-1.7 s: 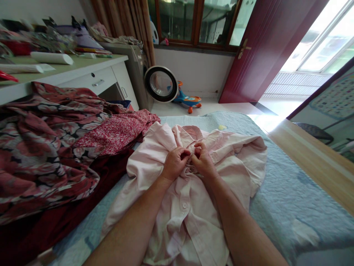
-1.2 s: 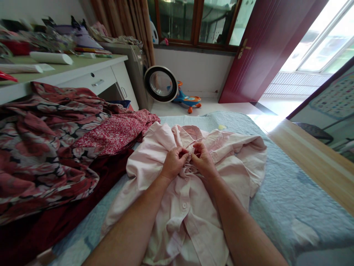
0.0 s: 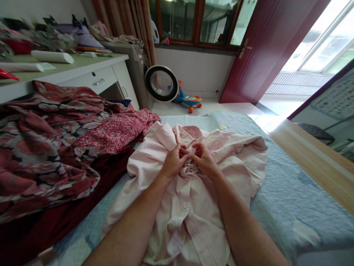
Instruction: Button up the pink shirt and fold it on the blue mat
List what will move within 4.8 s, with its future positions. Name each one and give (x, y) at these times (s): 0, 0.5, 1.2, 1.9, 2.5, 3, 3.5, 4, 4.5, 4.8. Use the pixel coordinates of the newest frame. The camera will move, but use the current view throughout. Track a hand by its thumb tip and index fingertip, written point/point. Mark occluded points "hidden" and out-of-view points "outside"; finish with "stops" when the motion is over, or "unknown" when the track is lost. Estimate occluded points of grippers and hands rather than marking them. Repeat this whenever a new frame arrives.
left hand: (189, 155)/(188, 149) (186, 154)/(193, 146) (185, 158)/(193, 149) (179, 148)/(182, 146) (185, 149)/(186, 150) (186, 151)/(189, 151) stops
right hand: (190, 156)/(192, 148) (195, 157)/(191, 151) (195, 156)/(187, 145) (194, 155)/(187, 151) (193, 150)/(193, 149) stops

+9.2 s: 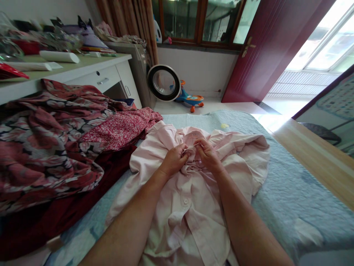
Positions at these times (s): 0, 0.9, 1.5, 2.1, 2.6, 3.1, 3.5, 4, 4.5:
pale pink button-up shirt: (190, 189) (189, 190) (190, 188) (190, 188) (191, 188) (189, 190) (190, 189) (190, 192) (190, 201)
left hand: (190, 153)/(190, 153) (186, 156)/(188, 153) (186, 155)/(190, 154) (187, 149)/(187, 146) (189, 154)/(179, 135) (188, 155)/(183, 141) (188, 154)/(184, 141) (187, 155)/(187, 151) (195, 158)/(198, 153)
right hand: (197, 146)/(193, 146) (195, 146)/(192, 143) (193, 151)/(195, 151) (206, 144)/(204, 141) (206, 148)/(206, 144) (207, 154)/(204, 149) (219, 144)/(215, 136) (232, 140)/(228, 139) (235, 167)/(229, 165)

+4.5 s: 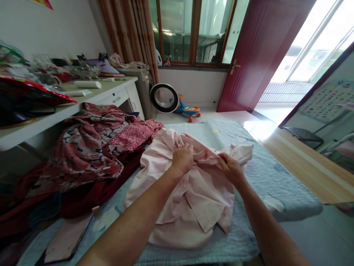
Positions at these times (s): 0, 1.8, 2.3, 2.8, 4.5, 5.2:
pale pink button-up shirt: (187, 185) (182, 188) (179, 188) (176, 189) (190, 185) (176, 158)
left hand: (190, 154)/(192, 151) (159, 170)/(155, 162) (166, 175)/(153, 166) (169, 178)/(157, 167) (179, 184)/(163, 161) (148, 138)/(152, 126)
right hand: (218, 158)/(214, 158) (200, 169)/(199, 162) (176, 166)/(180, 173) (171, 140)/(171, 137) unknown

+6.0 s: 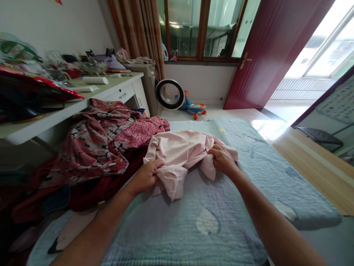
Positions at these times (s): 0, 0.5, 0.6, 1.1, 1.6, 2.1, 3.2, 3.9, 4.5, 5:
pale pink button-up shirt: (184, 153) (191, 163) (191, 164) (191, 165) (191, 167) (189, 167) (191, 170) (192, 172) (194, 177) (195, 178)
left hand: (164, 175)/(166, 174) (141, 174)/(151, 164) (142, 182)/(155, 163) (152, 179)/(163, 177) (142, 179)/(149, 172) (177, 210)/(194, 197) (194, 209)/(199, 207) (189, 219)/(198, 213) (187, 212)/(192, 212) (195, 220)/(197, 217)
right hand: (213, 157)/(207, 157) (243, 162)/(238, 152) (239, 168)/(234, 155) (225, 185)/(220, 186) (237, 181)/(232, 175) (230, 194)/(226, 182) (259, 198)/(253, 196) (231, 229)/(227, 225) (242, 227)/(241, 232) (244, 241)/(248, 252)

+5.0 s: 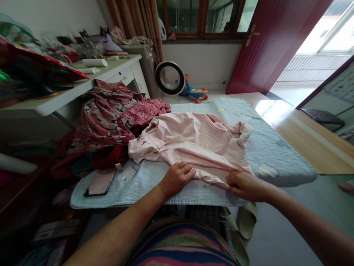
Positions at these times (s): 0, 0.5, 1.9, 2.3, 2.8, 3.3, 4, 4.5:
pale pink button-up shirt: (192, 146) (193, 149) (192, 155) (190, 155) (189, 156) stops
left hand: (192, 176)/(194, 174) (175, 177)/(185, 174) (159, 155)/(163, 143) (136, 157)/(139, 158) (141, 181)/(156, 160) (147, 166)/(152, 168) (172, 189)/(177, 191) (171, 164)/(172, 162)
right hand: (231, 188)/(233, 194) (202, 195)/(199, 187) (194, 156)/(191, 151) (194, 174)/(190, 165) (190, 176)/(186, 171) (190, 196)/(184, 189) (192, 190)/(190, 195) (207, 174)/(202, 168)

